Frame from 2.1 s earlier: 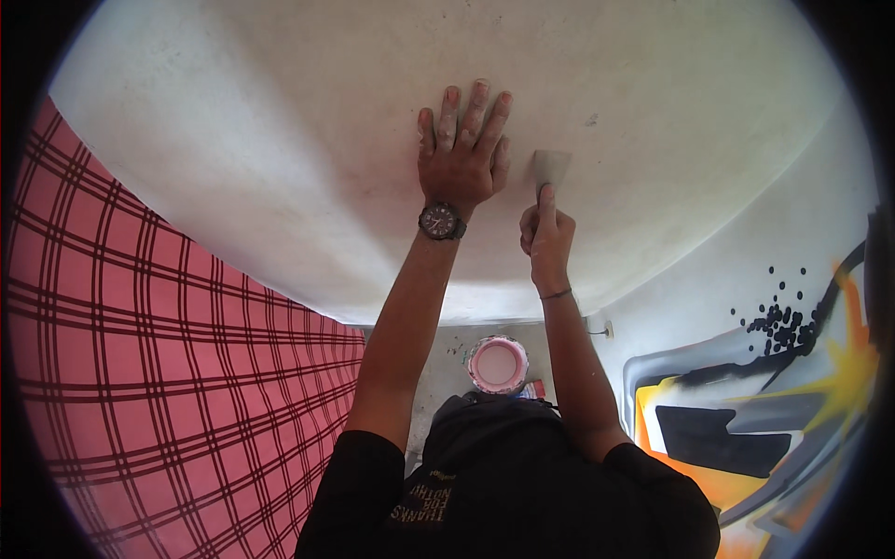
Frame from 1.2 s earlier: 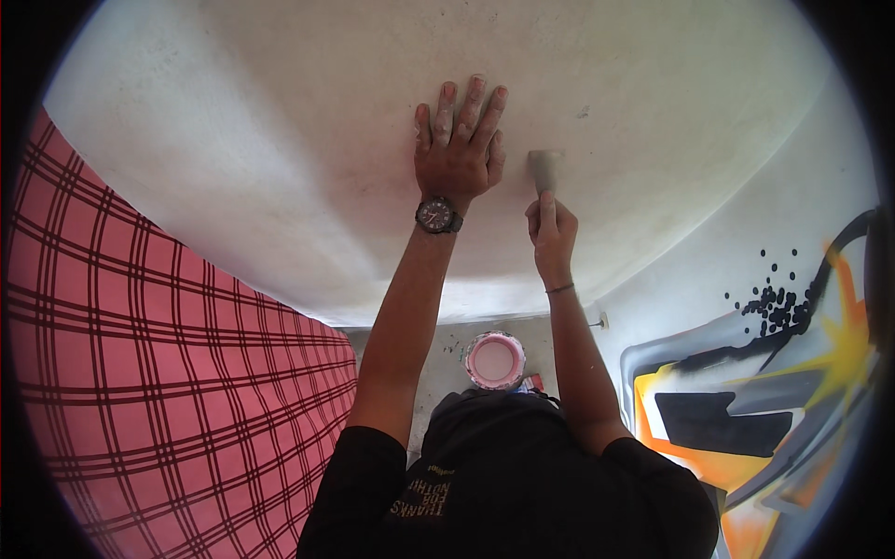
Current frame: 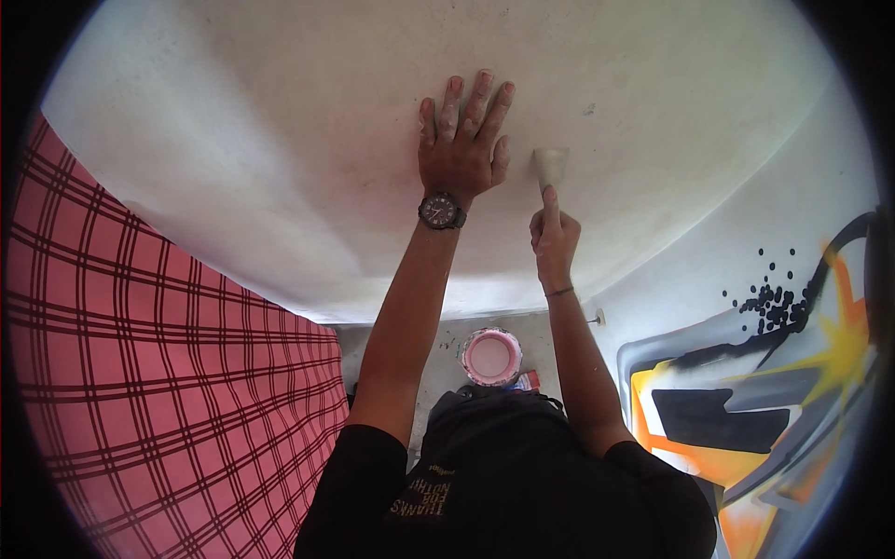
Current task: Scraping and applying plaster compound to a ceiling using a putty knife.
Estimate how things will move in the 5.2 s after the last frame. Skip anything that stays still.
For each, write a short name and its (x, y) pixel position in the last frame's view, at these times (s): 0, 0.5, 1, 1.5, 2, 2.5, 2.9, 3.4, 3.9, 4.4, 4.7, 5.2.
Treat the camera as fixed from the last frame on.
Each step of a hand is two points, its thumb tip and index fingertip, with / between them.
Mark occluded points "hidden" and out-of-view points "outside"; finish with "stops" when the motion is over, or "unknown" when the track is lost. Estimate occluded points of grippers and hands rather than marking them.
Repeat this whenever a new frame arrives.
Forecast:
metal putty knife: (550, 179) (546, 165) (543, 168) (538, 173) (550, 150) (557, 177) (566, 176) (563, 171) (556, 160) (537, 172) (533, 173) (541, 152)
right hand: (552, 185)/(541, 229) (547, 176)/(530, 215) (546, 184)/(533, 220) (537, 188)/(523, 222) (548, 170)/(529, 203) (554, 191)/(542, 228) (563, 190)/(550, 231) (560, 190)/(544, 224) (553, 181)/(540, 216) (537, 185)/(524, 220) (535, 186)/(523, 222) (550, 185)/(555, 163)

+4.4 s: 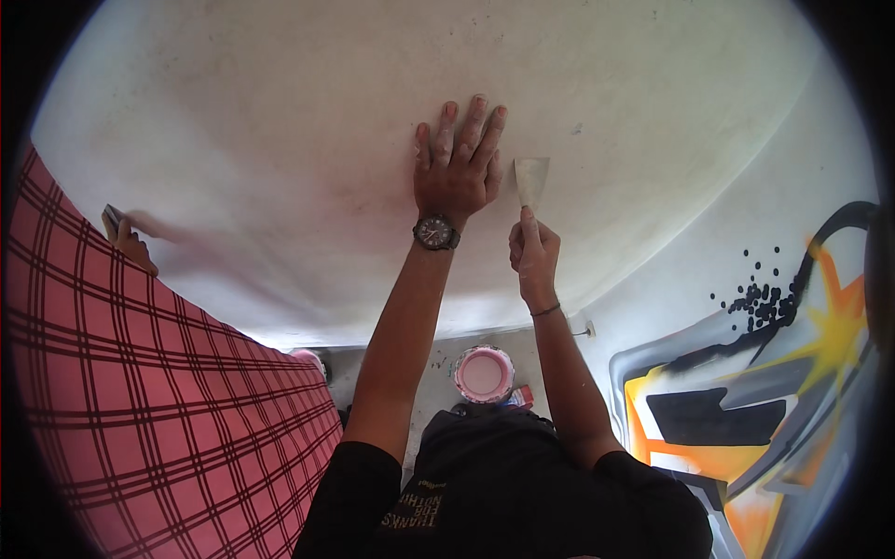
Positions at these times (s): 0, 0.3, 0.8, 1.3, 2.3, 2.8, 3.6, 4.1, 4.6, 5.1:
metal putty knife: (530, 191) (526, 192) (533, 172) (533, 188) (555, 197) (570, 192) (561, 200) (564, 207) (586, 189) (578, 201)
right hand: (530, 204)/(519, 239) (528, 205)/(517, 240) (543, 203)/(547, 182) (533, 216)/(543, 183) (552, 224)/(563, 196) (565, 220)/(573, 195) (557, 228)/(564, 203) (563, 232)/(569, 208) (581, 219)/(588, 196) (576, 227)/(583, 203)

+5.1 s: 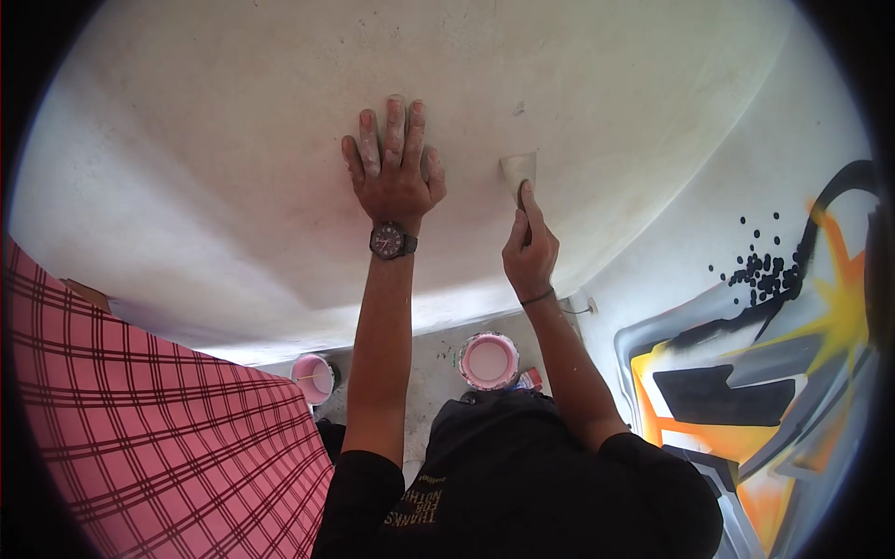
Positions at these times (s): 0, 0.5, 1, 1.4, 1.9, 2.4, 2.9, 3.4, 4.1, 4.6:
metal putty knife: (522, 182) (501, 174) (494, 176) (488, 167) (487, 188) (488, 180) (481, 188) (481, 185) stops
left hand: (427, 145)/(417, 103) (409, 146)/(383, 107) unknown
right hand: (523, 210)/(527, 183) (503, 209)/(506, 180) (497, 205)/(499, 177) (491, 203)/(493, 172) (489, 221)/(491, 192) (490, 214)/(492, 186) (486, 221)/(489, 191) (484, 220)/(487, 191) (483, 214)/(484, 184) (478, 214)/(482, 185)

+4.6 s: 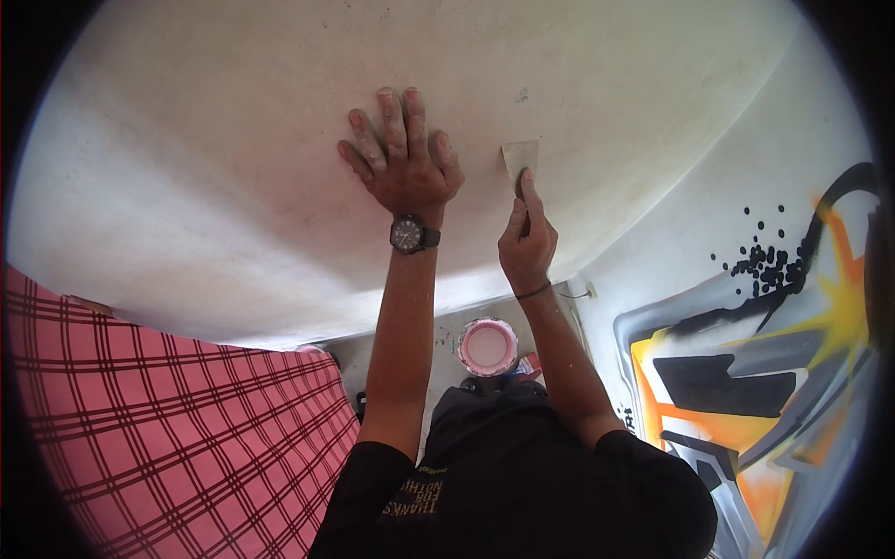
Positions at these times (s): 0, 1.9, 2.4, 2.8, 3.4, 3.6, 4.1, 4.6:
metal putty knife: (522, 170) (542, 170) (545, 169) (537, 176) (548, 143) (534, 153) (539, 145) (532, 173)
left hand: (440, 133)/(413, 93) (466, 128)/(446, 86) (463, 128)/(439, 86) (457, 143)/(436, 103) unknown
right hand: (522, 202)/(528, 173) (546, 198)/(549, 170) (546, 200)/(552, 172) (543, 201)/(548, 174) (542, 176)/(552, 146) (530, 185)/(536, 156) (536, 180)/(544, 148) (534, 201)/(537, 173)

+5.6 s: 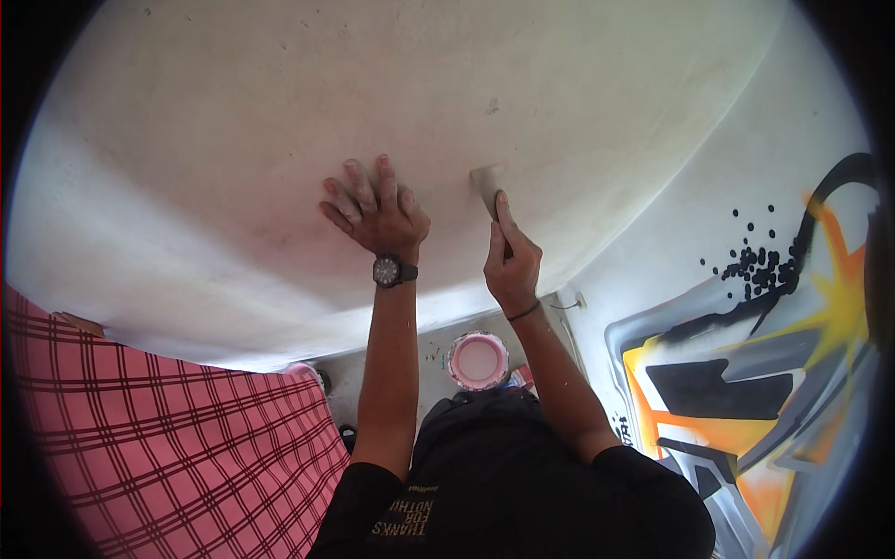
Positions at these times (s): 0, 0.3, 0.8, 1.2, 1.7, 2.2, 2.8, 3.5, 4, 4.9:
metal putty knife: (492, 194) (497, 196) (505, 172) (503, 180) (499, 162) (499, 158) (494, 167) (494, 165) (504, 163) (505, 173)
left hand: (405, 189)/(382, 153) (417, 189)/(390, 153) (426, 183)/(393, 153) (451, 172)/(436, 142) (447, 174)/(432, 138) (442, 173)/(428, 136) (435, 172)/(420, 136) (438, 173)/(420, 137) (449, 174)/(432, 140) (454, 171)/(438, 138)
right hand: (496, 226)/(501, 190) (501, 225)/(507, 194) (509, 208)/(513, 174) (511, 214)/(513, 181) (505, 202)/(509, 168) (499, 199)/(506, 160) (495, 208)/(500, 167) (496, 208)/(503, 168) (506, 200)/(509, 164) (507, 209)/(515, 172)

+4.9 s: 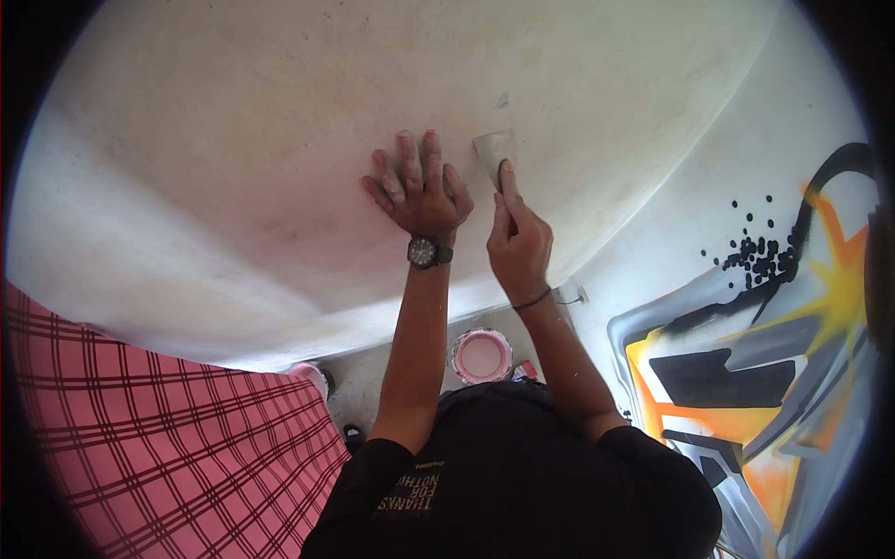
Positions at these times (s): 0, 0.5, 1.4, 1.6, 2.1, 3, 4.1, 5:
metal putty knife: (499, 164) (497, 144) (475, 155) (470, 142) (474, 143) (479, 163) (467, 137) (482, 159)
left hand: (447, 164)/(431, 130) (438, 163)/(423, 128) (415, 169)/(397, 133) (410, 171)/(392, 135) (414, 171)/(395, 134) (433, 150)/(407, 115) (425, 147)/(406, 111) (453, 159)/(408, 114)
right hand: (502, 199)/(509, 163) (500, 188)/(505, 151) (478, 190)/(480, 155) (472, 181)/(476, 140) (479, 189)/(481, 152) (485, 192)/(484, 157) (477, 182)/(475, 143) (484, 195)/(484, 159)

